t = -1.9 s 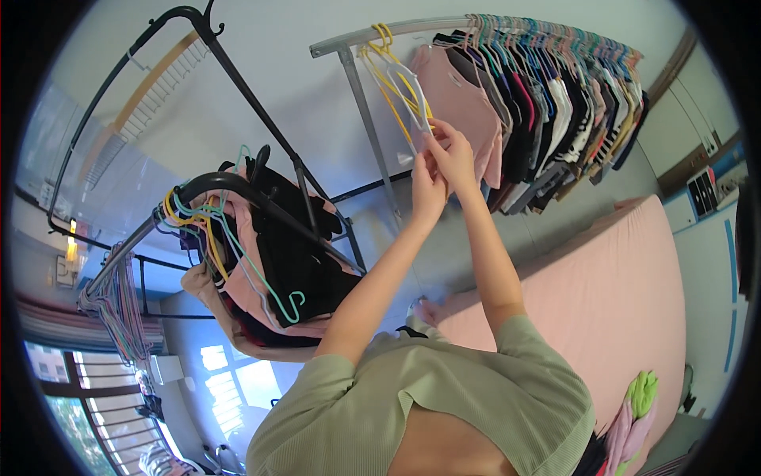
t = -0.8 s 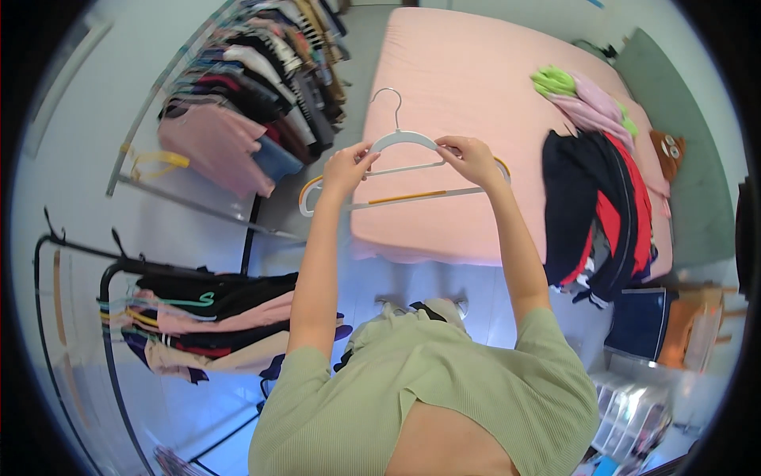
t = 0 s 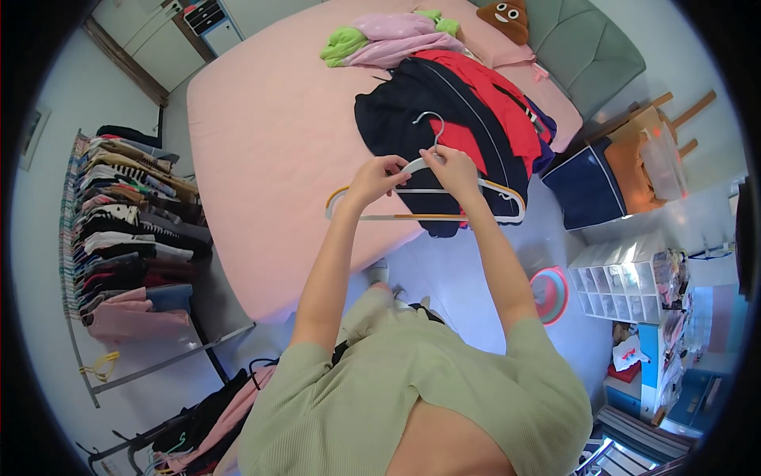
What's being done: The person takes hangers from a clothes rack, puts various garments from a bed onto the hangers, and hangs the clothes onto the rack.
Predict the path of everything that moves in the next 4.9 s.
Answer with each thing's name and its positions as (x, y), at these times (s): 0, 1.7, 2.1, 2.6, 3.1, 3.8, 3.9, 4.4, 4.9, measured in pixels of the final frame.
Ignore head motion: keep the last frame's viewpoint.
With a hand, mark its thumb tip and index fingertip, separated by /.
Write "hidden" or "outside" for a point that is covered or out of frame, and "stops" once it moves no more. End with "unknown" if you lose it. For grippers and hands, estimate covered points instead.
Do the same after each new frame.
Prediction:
white hanger with orange trim: (426, 194) (425, 90) (440, 81) (491, 131) (560, 138) (580, 150) (576, 160) (586, 211) (474, 226)
black pants: (407, 121) (413, 140) (414, 121) (433, 122) (474, 149) (492, 212) (490, 210) (477, 245) (434, 295)
left hand: (407, 174)/(406, 170) (366, 119)/(363, 108) (358, 115)/(360, 100) (384, 82)/(394, 77) (454, 93)/(467, 93) (495, 134)/(503, 135) (492, 138)/(499, 139) (478, 179)/(490, 179) (396, 231)/(413, 224)
right hand: (422, 154)/(430, 157) (411, 76)/(413, 69) (445, 66)/(442, 61) (516, 111)/(516, 103) (601, 143)/(582, 151) (600, 187)/(580, 175) (601, 197)/(579, 185) (603, 252)/(582, 236) (528, 242)/(505, 253)

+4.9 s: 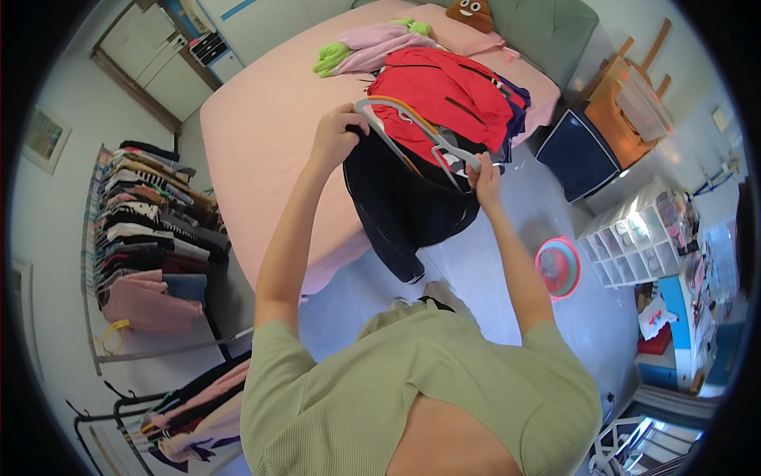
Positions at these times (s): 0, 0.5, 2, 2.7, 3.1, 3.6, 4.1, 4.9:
white hanger with orange trim: (430, 148) (427, 155) (323, 345) (294, 462) (266, 471) outside outside outside
black pants: (402, 208) (421, 216) (360, 312) (344, 400) (327, 423) (294, 423) (293, 436) (255, 434)
left hand: (352, 139)/(363, 131) (327, 204)/(339, 193) (336, 392)/(305, 386) (307, 475)/outside outside outside outside outside
right hand: (484, 154)/(467, 170) (452, 126)/(459, 150) (292, 331)/(291, 326) (297, 398)/(261, 391) (252, 391)/(224, 375) (205, 397)/(207, 395) (229, 438)/(214, 431) (209, 454)/(196, 447)

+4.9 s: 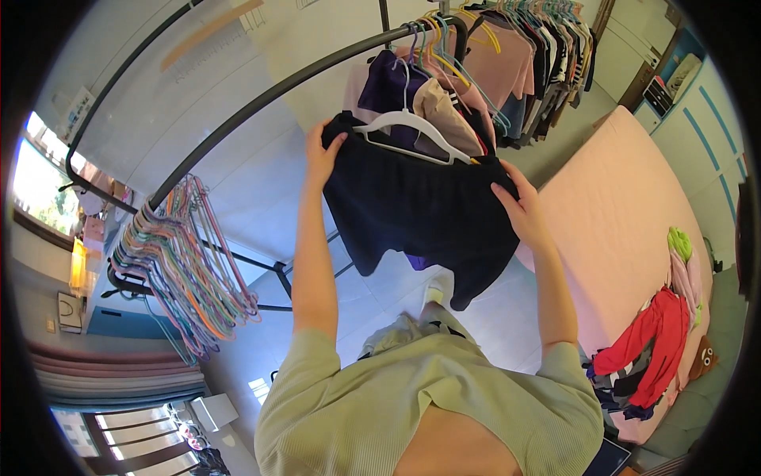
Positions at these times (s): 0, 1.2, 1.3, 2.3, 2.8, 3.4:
white hanger with orange trim: (404, 136) (397, 88) (392, 90) stops
black pants: (416, 212) (410, 179) (406, 180) (414, 164) stops
thin pale blue wire hanger: hidden hidden hidden hidden (223, 243) (367, 229)
left hand: (342, 134)/(327, 120) (363, 107)/(349, 78) (364, 115)/(346, 86) (225, 249)/(203, 239) (219, 233)/(203, 213) (332, 211)/(341, 194)
right hand: (492, 187)/(491, 164) (455, 141)/(443, 109) (444, 141)/(428, 111) (222, 246)/(212, 235) (225, 239)/(218, 226) (405, 227)/(395, 213)

